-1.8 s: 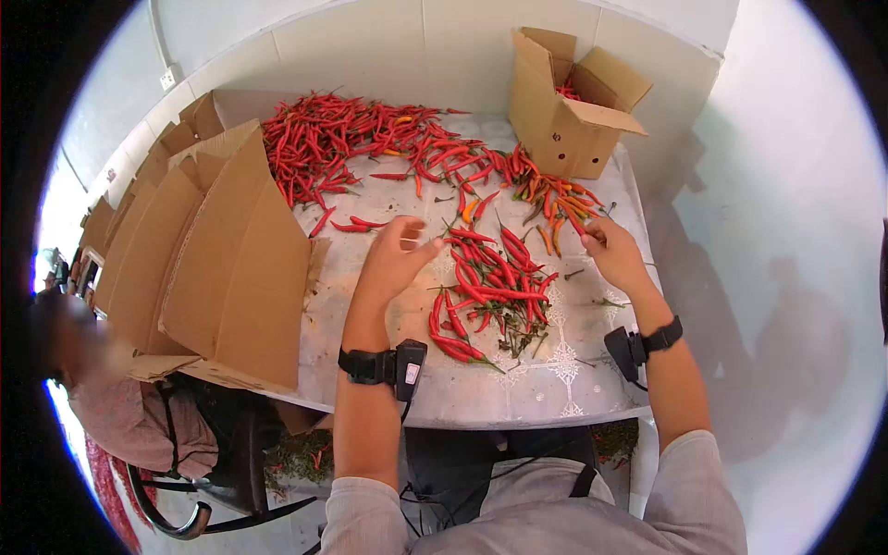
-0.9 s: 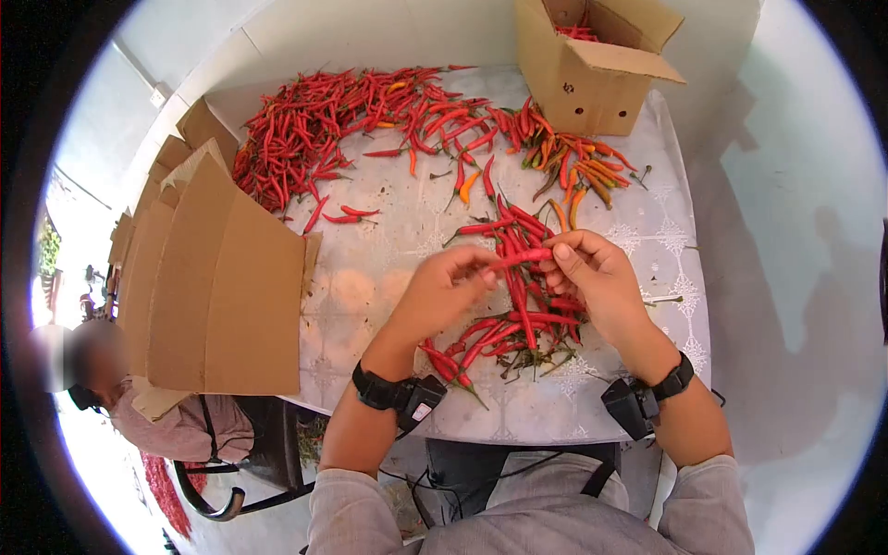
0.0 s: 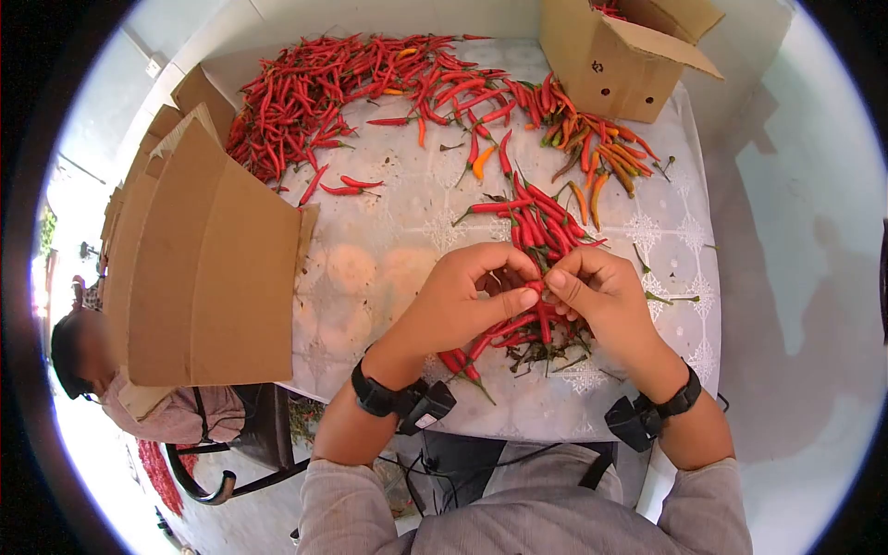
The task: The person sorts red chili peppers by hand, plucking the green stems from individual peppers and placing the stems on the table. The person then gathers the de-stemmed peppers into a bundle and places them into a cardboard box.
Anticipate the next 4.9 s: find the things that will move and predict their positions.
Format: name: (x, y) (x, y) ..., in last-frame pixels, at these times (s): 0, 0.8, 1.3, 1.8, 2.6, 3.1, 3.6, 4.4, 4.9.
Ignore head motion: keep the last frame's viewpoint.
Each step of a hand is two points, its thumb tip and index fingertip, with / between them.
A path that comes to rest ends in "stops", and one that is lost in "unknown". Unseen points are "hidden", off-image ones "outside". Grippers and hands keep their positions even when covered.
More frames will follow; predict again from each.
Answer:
bunch of red chili peppers: (529, 289) (441, 226) (425, 210) (411, 212) (510, 282) (499, 274) (429, 221) stops
red chili pepper: hidden hidden hidden (499, 217) (561, 288) (529, 295) hidden hidden hidden
left hand: (533, 298)/(531, 282) (439, 207)/(449, 203) (449, 206)/(447, 212) (421, 194)/(438, 211) (529, 290)/(535, 290) (514, 282)/(527, 285) (444, 214)/(453, 221) (437, 208)/(444, 215) (444, 207)/(451, 216)
right hand: (552, 272)/(555, 288) (701, 202)/(711, 191) (511, 190)/(503, 172) (535, 220)/(536, 208) (545, 295)/(559, 285) (574, 255)/(574, 261) (619, 239)/(623, 223) (462, 415)/(447, 383) (539, 290)/(540, 265)

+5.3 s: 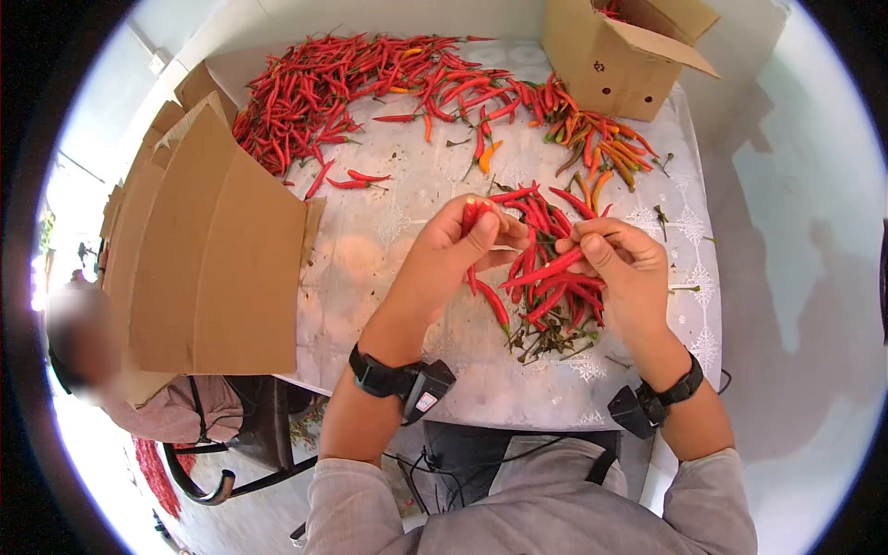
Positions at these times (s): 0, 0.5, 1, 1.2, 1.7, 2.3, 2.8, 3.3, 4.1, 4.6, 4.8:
bunch of red chili peppers: (473, 222) (523, 263) (524, 274) (525, 272) (507, 268) (451, 214) (435, 208) (428, 208) (485, 283) (479, 242) (472, 232)
handful of red chili peppers with stems: hidden hidden hidden hidden hidden (545, 311) (591, 254) (592, 252) (666, 210) (623, 263) (626, 259)
left hand: (491, 212)/(501, 219) (546, 266)/(548, 264) (541, 283)/(548, 277) (542, 277)/(549, 272) (526, 272)/(534, 274) (471, 211)/(464, 215) (453, 198)/(445, 208) (447, 196)/(440, 209) (489, 313)/(487, 292) (510, 264)/(495, 251) (505, 250)/(488, 242)
right hand: (581, 241)/(573, 233) (562, 249)/(571, 247) (560, 260)/(557, 271) (567, 255)/(557, 264) (618, 217)/(606, 224) (556, 301)/(557, 290) (584, 270)/(578, 250) (574, 261)/(569, 233) (669, 197)/(655, 182) (604, 284)/(629, 270) (614, 277)/(630, 264)

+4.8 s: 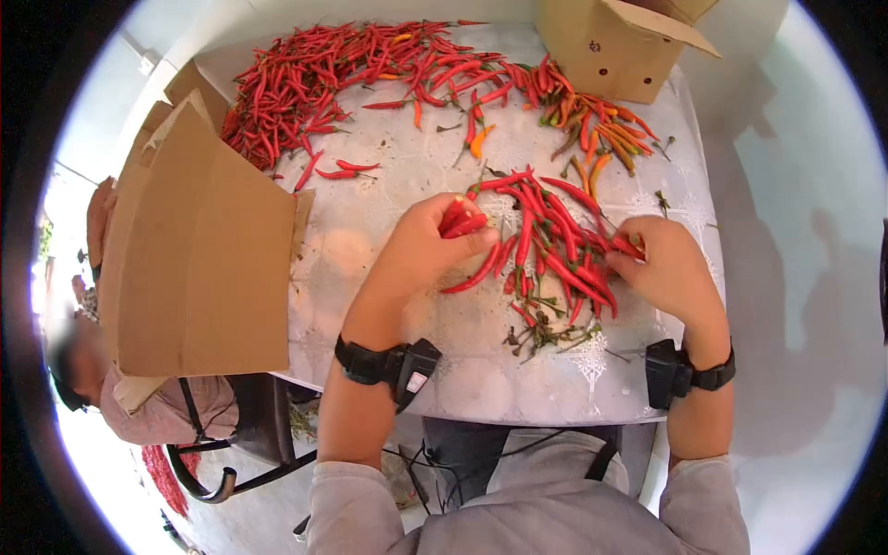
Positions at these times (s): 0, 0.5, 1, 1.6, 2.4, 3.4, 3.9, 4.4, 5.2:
bunch of red chili peppers: (462, 221) (454, 213) (453, 209) (434, 203) (402, 183) (445, 208) (481, 234) (493, 252) (440, 211)
handful of red chili peppers with stems: (626, 247) (641, 219) (642, 215) (673, 216) hidden hidden hidden hidden hidden
red chili pepper: hidden hidden hidden hidden hidden hidden (515, 262) (523, 287) (528, 282)
left hand: (497, 239)/(479, 231) (483, 212)/(474, 223) (481, 211)/(472, 221) (460, 202)/(455, 214) (424, 169)/(421, 189) (450, 223)/(433, 211) (502, 239)/(507, 236) (525, 267)/(533, 261) (461, 199)/(466, 211)
right hand: (614, 267)/(630, 253) (637, 218)/(628, 224) (635, 209)/(625, 217) (664, 178)/(657, 179) outside (587, 235)/(584, 224) (570, 232)/(573, 197) (566, 242)/(566, 233) (570, 260)/(567, 239)

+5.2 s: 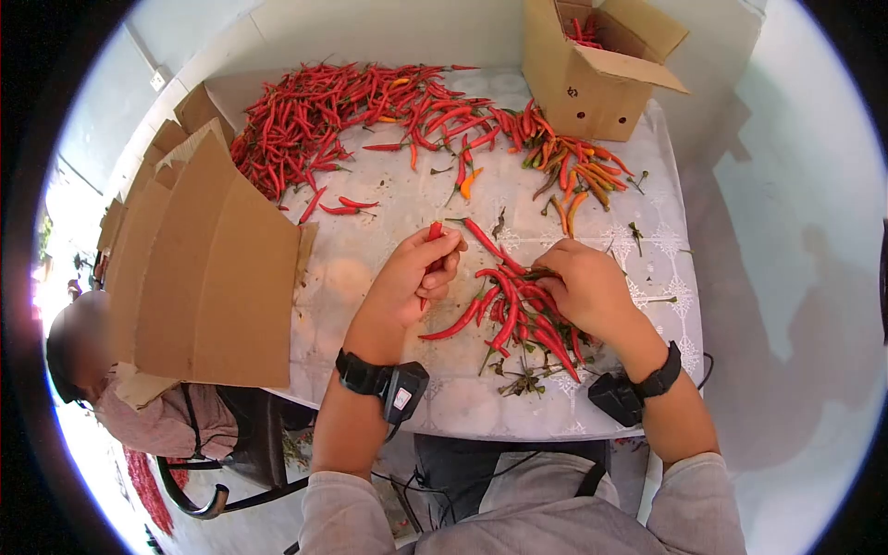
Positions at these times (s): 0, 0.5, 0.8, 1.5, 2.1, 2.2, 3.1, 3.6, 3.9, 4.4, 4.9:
bunch of red chili peppers: (433, 246) (429, 243) (421, 238) (428, 235) (416, 229) (414, 230) (407, 233) (406, 229) (406, 227) (404, 227) (400, 230)
pair of red chili peppers with stems: (544, 277) (610, 247) (630, 257) (819, 122) hidden hidden hidden hidden hidden hidden hidden
straight red chili pepper: hidden hidden hidden hidden hidden hidden (528, 249) (500, 238) (476, 206) (516, 230) hidden
long red chili pepper: (483, 237) (483, 237) (483, 237) (483, 237) (483, 237) (483, 237) (483, 237) (483, 237) (483, 237) (509, 238) (808, 157)
left hand: (451, 235)/(456, 245) (446, 230)/(451, 241) (436, 226)/(442, 238) (444, 232)/(448, 245) (430, 223)/(436, 236) (430, 225)/(435, 236) (423, 223)/(429, 231) (421, 222)/(426, 231) stops
right hand: (548, 287)/(545, 270) (629, 219)/(609, 204) (640, 207)/(615, 201) unknown

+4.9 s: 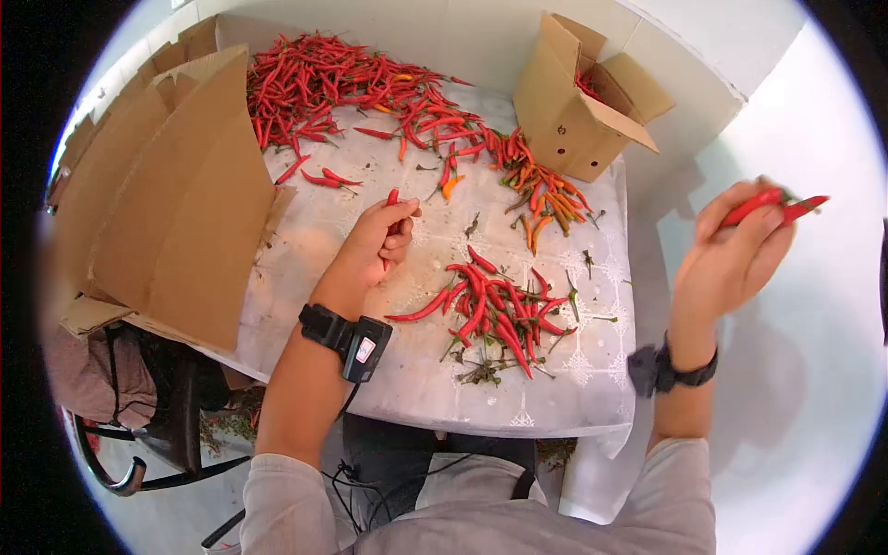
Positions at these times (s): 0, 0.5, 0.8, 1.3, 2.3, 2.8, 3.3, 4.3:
bunch of red chili peppers: (393, 210) (393, 209) (391, 209) (398, 208) (417, 217) (418, 218) (414, 221) (476, 273)
curved red chili pepper: (422, 311) (422, 311) (422, 311) (485, 285) (697, 64) hidden hidden hidden
left hand: (412, 202)/(413, 212) (409, 201)/(413, 211) (407, 201)/(412, 209) (418, 203)/(419, 214) (435, 218)/(435, 228) (437, 218)/(436, 229) (435, 222)/(432, 232) (501, 295)/(490, 285)
right hand: (780, 210)/(758, 180) (602, 149)/(603, 142) (465, 298)/(457, 280) (500, 271)/(494, 282) (698, 78)/(708, 77) (558, 306)/(559, 276) (510, 277)/(512, 249) (513, 272)/(507, 279)

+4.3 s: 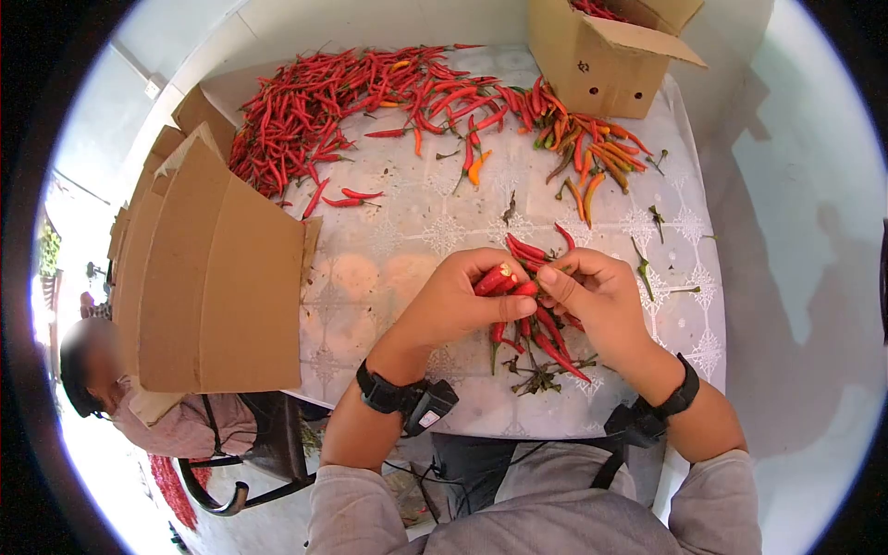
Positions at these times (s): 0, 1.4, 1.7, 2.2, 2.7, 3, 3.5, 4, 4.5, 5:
bunch of red chili peppers: (499, 283) (478, 269) (486, 278) (492, 283) (463, 260) (443, 252) (443, 241) (498, 277) (502, 280) (497, 287)
red chili pepper: hidden (521, 295) (524, 290) (531, 294) (483, 260) (458, 240) hidden hidden hidden hidden
left hand: (533, 305)/(523, 292) (520, 288)/(514, 274) (528, 303)/(519, 286) (529, 310)/(521, 290) (483, 251)/(491, 258) (452, 223)/(467, 224) (465, 232)/(470, 233) (534, 296)/(533, 282) (533, 300)/(529, 279) (522, 304)/(522, 284)
right hand: (544, 275)/(542, 281) (545, 270)/(545, 268) (537, 279)/(540, 275) (546, 268)/(543, 285) (608, 220)/(607, 213) (580, 270)/(567, 258) (578, 264)/(572, 250) (550, 283)/(547, 274) (554, 274)/(565, 255) (563, 261)/(574, 250)

